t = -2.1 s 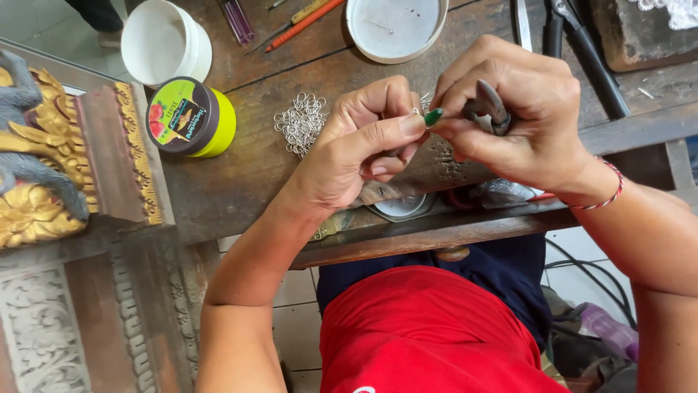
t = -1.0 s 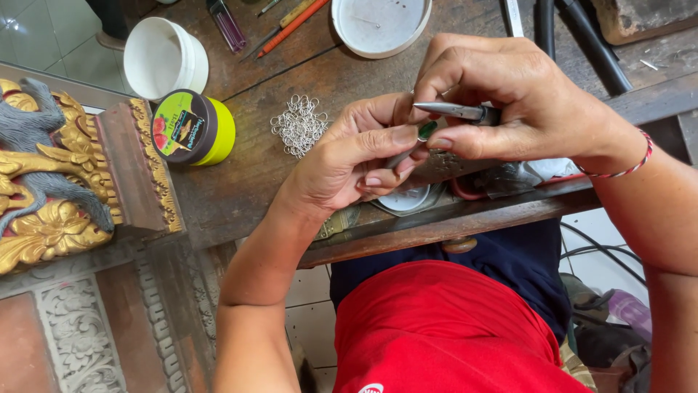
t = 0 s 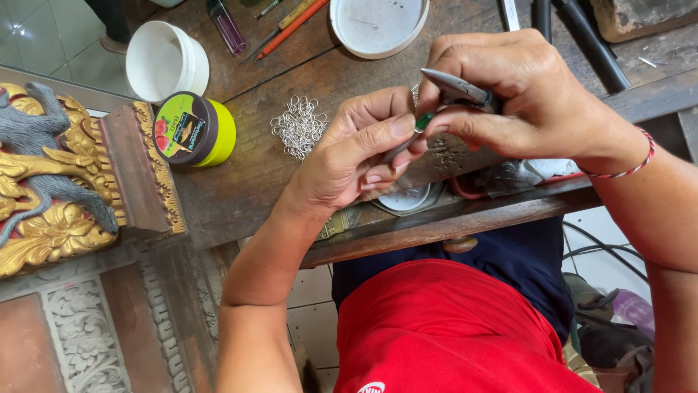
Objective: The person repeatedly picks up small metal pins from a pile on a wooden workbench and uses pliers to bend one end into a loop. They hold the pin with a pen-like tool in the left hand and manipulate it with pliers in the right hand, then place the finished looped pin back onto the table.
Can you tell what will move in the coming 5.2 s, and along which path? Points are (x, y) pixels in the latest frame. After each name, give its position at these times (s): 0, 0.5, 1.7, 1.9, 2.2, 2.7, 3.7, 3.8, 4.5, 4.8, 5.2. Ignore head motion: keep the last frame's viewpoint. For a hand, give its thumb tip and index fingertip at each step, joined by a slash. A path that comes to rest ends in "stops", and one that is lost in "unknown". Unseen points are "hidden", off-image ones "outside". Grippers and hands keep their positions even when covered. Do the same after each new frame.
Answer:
metal pliers with dark handles: (471, 94) (477, 60) (429, 101) (431, 102) (431, 102) (430, 105) (469, 107) (467, 127) (490, 60) (448, 58) (423, 89)
clear pen with green end: (401, 145) (384, 118) (339, 110) (341, 111) (342, 113) (347, 110) (368, 125) (374, 126) (352, 135) (303, 119) (293, 116)
thin silver eye pin: (421, 128) (418, 94) (360, 91) (362, 92) (363, 94) (366, 93) (402, 104) (408, 104) (416, 100) (360, 70) (354, 66)
left hand: (412, 123)/(407, 142) (419, 109)/(411, 82) (344, 95)/(354, 82) (344, 95)/(355, 83) (347, 96)/(357, 84) (356, 96)/(355, 84) (399, 112)/(395, 102) (405, 114)/(402, 104) (402, 106)/(402, 106) (347, 77)/(345, 89) (336, 77)/(334, 93)
right hand: (431, 129)/(430, 107) (419, 81)/(438, 82) (414, 121)/(392, 95) (415, 121)/(400, 102) (414, 123)/(401, 106) (421, 127)/(418, 116) (416, 119)/(425, 98) (430, 99)/(424, 102) (426, 93)/(438, 102) (423, 97)/(412, 56) (416, 92)/(393, 69)

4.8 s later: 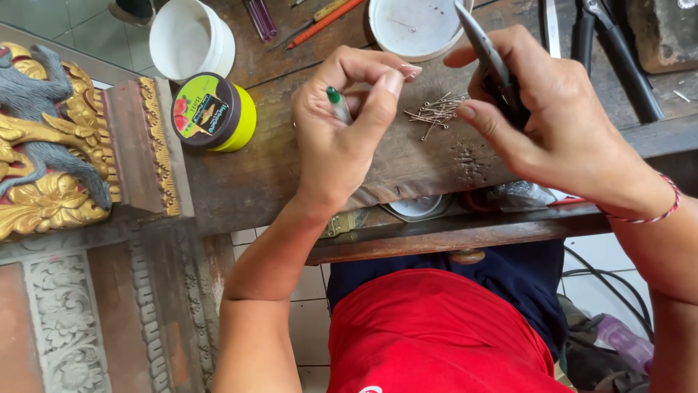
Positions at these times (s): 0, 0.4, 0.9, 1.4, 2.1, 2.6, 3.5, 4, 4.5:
metal pliers with dark handles: (494, 68) (462, 96) (460, 99) (450, 101) (463, 102) (461, 110) (463, 112) (463, 108) (456, 109)
thin silver eye pin: (409, 70) (398, 66) (400, 70) (401, 77) (395, 87) (406, 96) (414, 87) (415, 84) (399, 78)
left hand: (394, 76)/(390, 88) (383, 74)/(379, 90) (382, 76)/(378, 98) (385, 82)/(383, 101) (379, 87)/(377, 102) (390, 91)/(386, 106) (396, 90)/(407, 100) (396, 88)/(408, 95) (381, 78)/(380, 90)
right hand: (462, 105)/(457, 62) (453, 99)/(434, 73) (452, 99)/(427, 75) (449, 105)/(444, 86) (446, 110)/(432, 86) (441, 124)/(433, 107) (446, 126)/(437, 117) (446, 122)/(433, 111) (444, 127)/(420, 103)

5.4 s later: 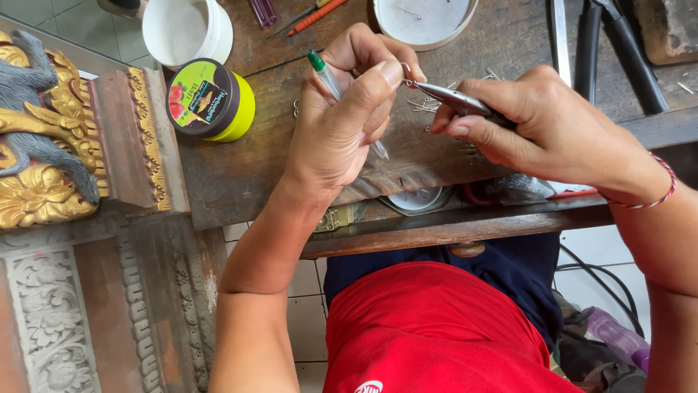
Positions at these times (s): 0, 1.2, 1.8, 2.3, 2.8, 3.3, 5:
metal pliers with dark handles: (464, 103) (469, 77) (468, 83) (535, 104) (537, 116) (484, 92) (519, 100)
clear pen with green end: (347, 104) (347, 101) (359, 112) (391, 127) (392, 126) (350, 107) (385, 126)
thin silver eye pin: (407, 73) (425, 66) (425, 72) (455, 106) (462, 92) (411, 63) (429, 94)
left hand: (394, 67)/(388, 80) (415, 75)/(407, 88) (417, 85)/(405, 98) (456, 115)/(441, 128) (457, 99)/(454, 112) (394, 64)/(382, 85) (448, 97)/(443, 108)
right hand: (453, 126)/(435, 129) (491, 62)/(445, 44) (492, 74)/(445, 51) (468, 100)/(466, 100) (490, 87)/(478, 88) (457, 115)/(440, 95) (464, 106)/(460, 86)

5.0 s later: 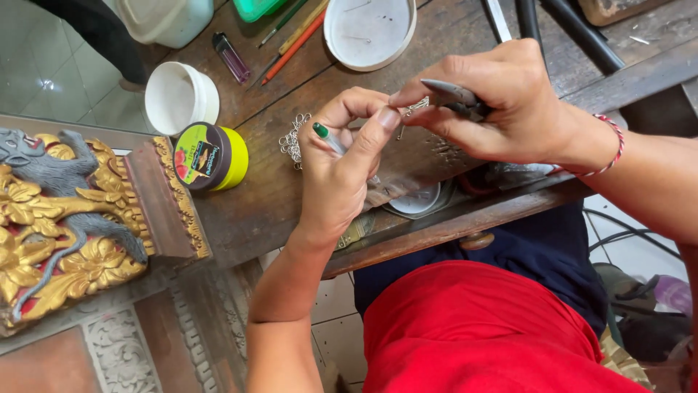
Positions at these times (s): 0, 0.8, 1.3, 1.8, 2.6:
metal pliers with dark handles: (460, 98) (483, 67) (494, 52) (395, 87) (455, 26)
clear pen with green end: (342, 151) (269, 165) (387, 177) (440, 168) (441, 192)
thin silver eye pin: (393, 107) (342, 152) stops
left hand: (389, 114)/(391, 123) (304, 137)/(292, 153) (445, 187)/(446, 193) (487, 220)/(481, 226) (483, 237)/(476, 249)

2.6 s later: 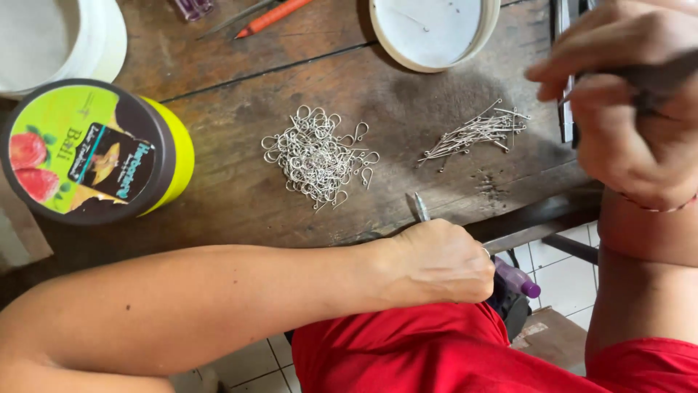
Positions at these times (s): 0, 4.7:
metal pliers with dark handles: (643, 82) (586, 60)
clear pen with green end: (425, 216) (467, 141)
left hand: (474, 270)/(464, 280) (514, 98)/(515, 111)
right hand: (584, 55)/(536, 73) (543, 42)/(540, 72)

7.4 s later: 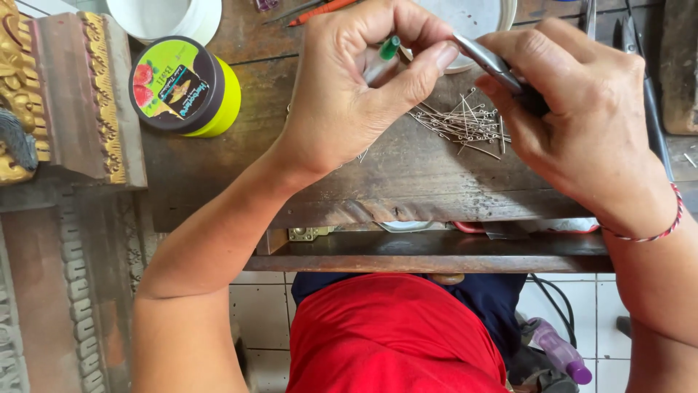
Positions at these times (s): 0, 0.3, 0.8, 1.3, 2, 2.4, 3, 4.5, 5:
metal pliers with dark handles: (499, 70) (506, 63) (505, 63) (545, 51) (562, 99) (577, 84) (608, 64) (554, 119) (619, 80)
clear pen with green end: (377, 66) (377, 62) (379, 61) (400, 97) (409, 79) (434, 63) (483, 97) (456, 160) (475, 120)
thin silver eye pin: (454, 39) (460, 32) (463, 37) (473, 52) (486, 73) (492, 68) (497, 81) (490, 144) (501, 109)
left hand: (455, 50)/(452, 52) (454, 47)/(453, 48) (456, 47)/(454, 51) (432, 87)/(446, 90) (482, 90)/(479, 75) (474, 79)/(496, 29) (494, 110)/(491, 89) (476, 147)/(452, 146) (501, 122)/(485, 116)
right hand: (482, 72)/(483, 46) (489, 65)/(483, 30) (490, 70)/(477, 47) (514, 47)/(502, 29) (520, 67)/(525, 78) (530, 63)/(536, 76) (524, 75)/(529, 89) (510, 155)/(477, 124) (512, 109)/(515, 105)

